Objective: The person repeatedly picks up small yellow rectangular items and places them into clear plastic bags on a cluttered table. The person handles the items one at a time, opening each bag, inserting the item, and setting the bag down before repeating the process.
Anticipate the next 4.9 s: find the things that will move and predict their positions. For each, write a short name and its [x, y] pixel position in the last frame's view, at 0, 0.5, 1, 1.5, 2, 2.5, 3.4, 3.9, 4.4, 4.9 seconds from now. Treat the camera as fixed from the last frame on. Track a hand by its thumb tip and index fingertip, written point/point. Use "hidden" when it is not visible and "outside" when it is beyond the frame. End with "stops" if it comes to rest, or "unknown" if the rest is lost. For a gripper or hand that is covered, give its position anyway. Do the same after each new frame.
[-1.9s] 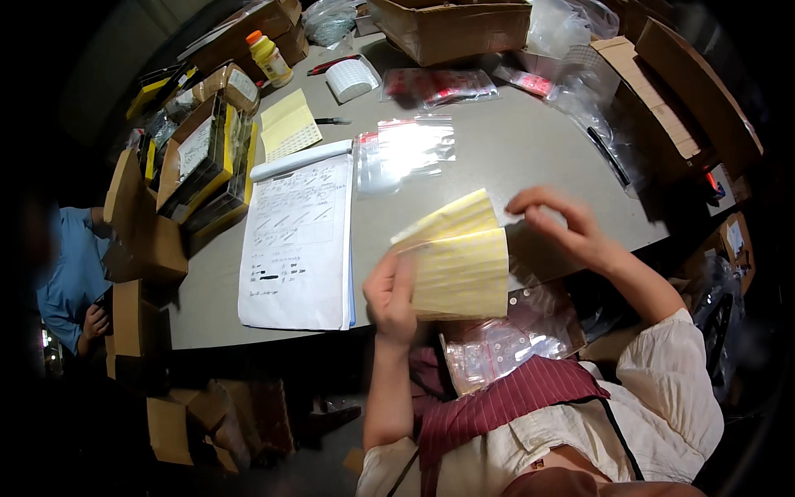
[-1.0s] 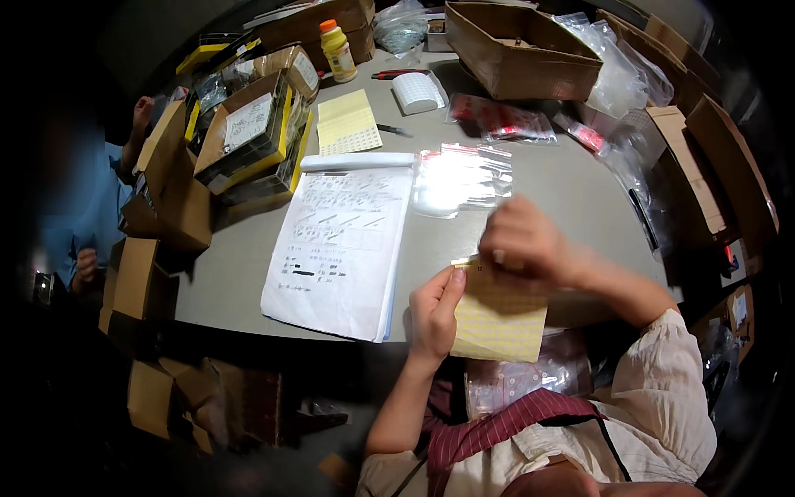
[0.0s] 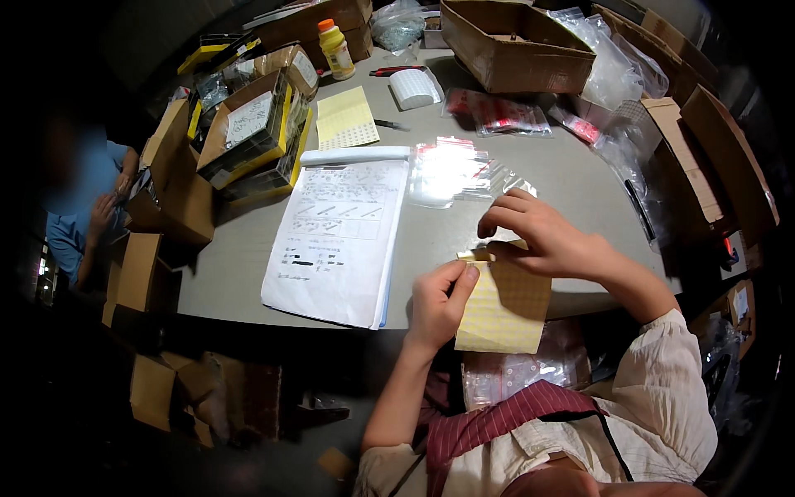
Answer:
yellow sticker sheets: [503, 302] [510, 313] [506, 303] [493, 292] [483, 294] [492, 300] [501, 310] [509, 304] [511, 321] [510, 324]
stack of clear zip bags: [450, 171] [450, 171] [450, 171] [450, 171] [450, 171] [451, 200] [464, 199] stops
small clear zip bag: [512, 183] [512, 183] [517, 188] [510, 211] hidden hidden hidden hidden hidden hidden
left hand: [471, 269]/[468, 285] [487, 285]/[489, 278] [476, 270]/[471, 281] [448, 267]/[461, 269] [429, 265]/[446, 259] [452, 272]/[462, 280] [465, 269]/[461, 289] [477, 270]/[471, 290] [486, 289]/[487, 288] [484, 288]/[483, 289]
right hand: [498, 254]/[494, 235] [500, 269]/[498, 256] [517, 186]/[512, 174] [535, 213]/[524, 178] [515, 221]/[498, 205] [468, 238]/[454, 183] [507, 275]/[506, 262] [542, 227]/[543, 213] [506, 269]/[499, 256] [512, 261]/[512, 252]

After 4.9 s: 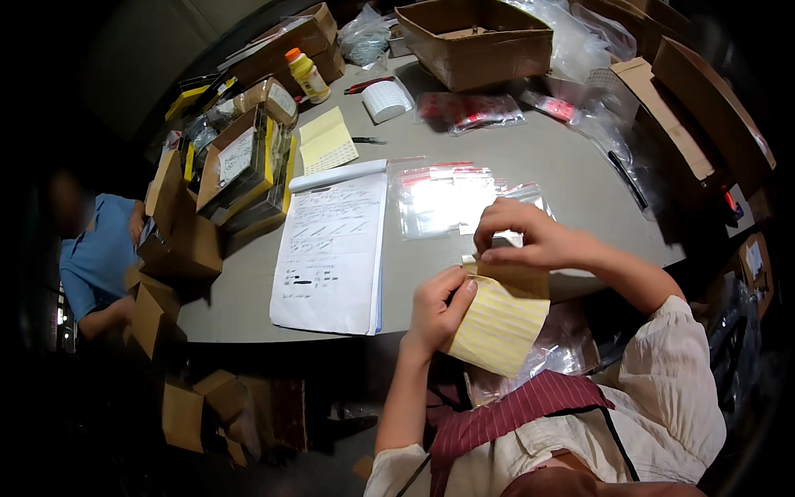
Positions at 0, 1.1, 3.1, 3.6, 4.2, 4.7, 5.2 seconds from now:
yellow sticker sheets: [501, 316] [499, 309] [505, 313] [503, 327] [505, 309] [458, 290] [491, 275]
small clear zip bag: [528, 199] [519, 245] hidden hidden hidden hidden hidden
small clear zip bag: hidden hidden [509, 214] [537, 207] [538, 201] hidden hidden
left hand: [471, 283]/[471, 285] [457, 291]/[466, 281] [481, 297]/[480, 297] [481, 296]/[478, 295] [470, 294]/[472, 293] [399, 282]/[425, 275] [442, 257]/[450, 257]
right hand: [492, 254]/[492, 244] [556, 262]/[540, 254] [503, 220]/[496, 206] [478, 274]/[471, 261] [550, 216]/[559, 199] [564, 317]/[564, 290] [502, 230]/[499, 219]

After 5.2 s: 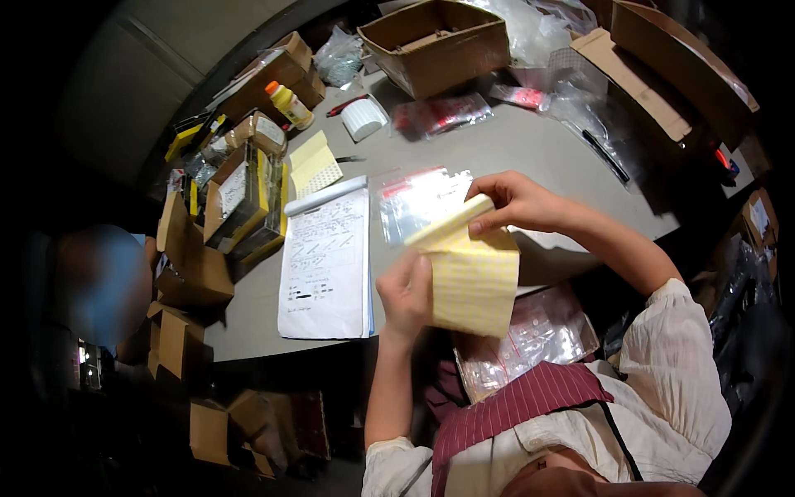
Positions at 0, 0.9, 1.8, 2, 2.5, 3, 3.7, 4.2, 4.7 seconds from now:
yellow sticker sheets: [470, 271] [478, 220] [478, 245] [481, 249] [492, 250] [487, 245] [478, 232] [472, 224] [472, 223]
left hand: [421, 260]/[431, 259] [455, 213]/[453, 209] [464, 231]/[462, 217] [465, 233]/[463, 218] [459, 229]/[463, 223] [453, 226]/[454, 218] [439, 217]/[441, 207] [447, 210]/[448, 215] [449, 217]/[445, 207]
right hand: [472, 228]/[471, 217] [482, 193]/[480, 171] [479, 185]/[457, 186] [483, 198]/[469, 191] [486, 218]/[479, 196] [488, 204]/[483, 197] [491, 180]/[488, 179] [490, 205]/[487, 188] [483, 178]/[471, 202]

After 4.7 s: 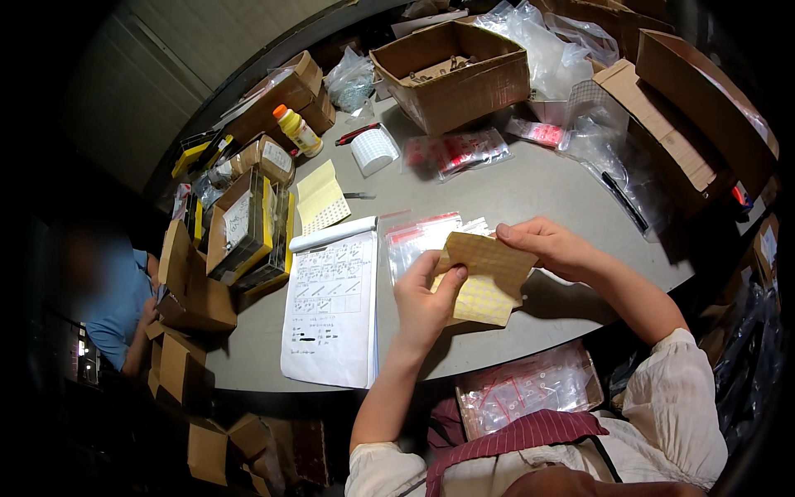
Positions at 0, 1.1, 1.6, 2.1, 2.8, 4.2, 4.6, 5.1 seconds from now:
yellow sticker sheets: [486, 277] [490, 295] [492, 305] [487, 298] [469, 308] [460, 360] stops
small clear zip bag: hidden hidden hidden hidden hidden [530, 247] [524, 318] [525, 335]
left hand: [462, 269]/[457, 258] [468, 272]/[465, 270] [468, 273]/[463, 272] [460, 268]/[459, 261] [440, 273]/[437, 282] [442, 328]/[443, 329] [439, 333]/[442, 325] [429, 331]/[434, 328]
right hand: [500, 231]/[486, 254] [500, 259]/[492, 250] [497, 278]/[496, 271] [500, 269]/[500, 262] [502, 259]/[497, 240] [541, 249]/[561, 238] [545, 308]/[565, 301] [552, 271]/[544, 255]

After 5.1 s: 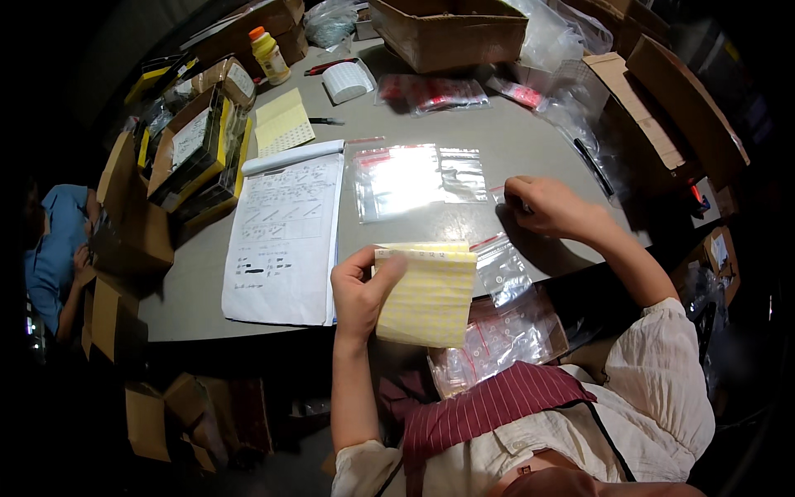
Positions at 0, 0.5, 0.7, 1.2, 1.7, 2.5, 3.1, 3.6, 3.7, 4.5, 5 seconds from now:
small clear zip bag: [511, 205] [518, 211] [518, 211] [518, 211] [518, 211] [496, 260] hidden hidden hidden hidden hidden
small clear zip bag: hidden hidden hidden hidden hidden [461, 168] [461, 168] [461, 168] [461, 168] [490, 260] hidden
left hand: [399, 260]/[402, 258] [397, 257]/[399, 258] [400, 259]/[403, 254] [406, 270]/[404, 262] [404, 264]/[402, 257] [400, 259]/[398, 256] [410, 273]/[406, 265] [402, 260]/[401, 255] [405, 258]/[403, 253] [376, 262]/[375, 249] [400, 273]/[398, 262]
right hand: [522, 216]/[514, 199] [467, 178]/[458, 163] [456, 172]/[448, 153] [452, 237]/[449, 225] [464, 242]/[455, 231] [526, 274]/[512, 249] [474, 257]/[475, 239] [476, 222]/[466, 209] [479, 178]/[476, 163] [511, 271]/[484, 237] [478, 250]/[475, 233]

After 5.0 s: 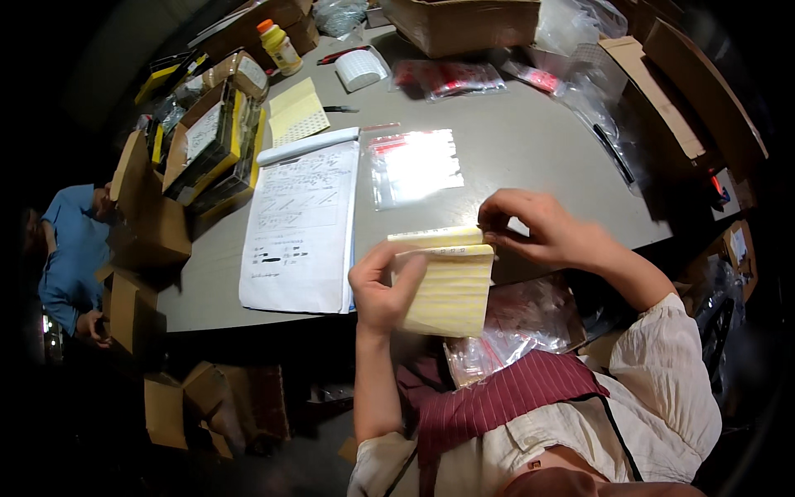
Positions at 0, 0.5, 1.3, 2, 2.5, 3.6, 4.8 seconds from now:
yellow sticker sheets: [446, 282] [439, 270] [446, 265] [446, 269] [483, 271] [450, 265] [465, 283]
small clear zip bag: hidden hidden [527, 169] [518, 165] [548, 163] [548, 164] [553, 174]
left hand: [418, 261]/[416, 250] [411, 243]/[411, 232] [414, 243]/[414, 234] [413, 243]/[410, 246] [463, 241]/[458, 237] [417, 236]/[415, 233] [442, 256]/[440, 251]
right hand: [497, 238]/[494, 220] [483, 216]/[477, 205] [536, 170]/[526, 134] [512, 208]/[518, 160] [519, 245]/[504, 215] [544, 167]/[551, 152] [468, 239]/[470, 223]

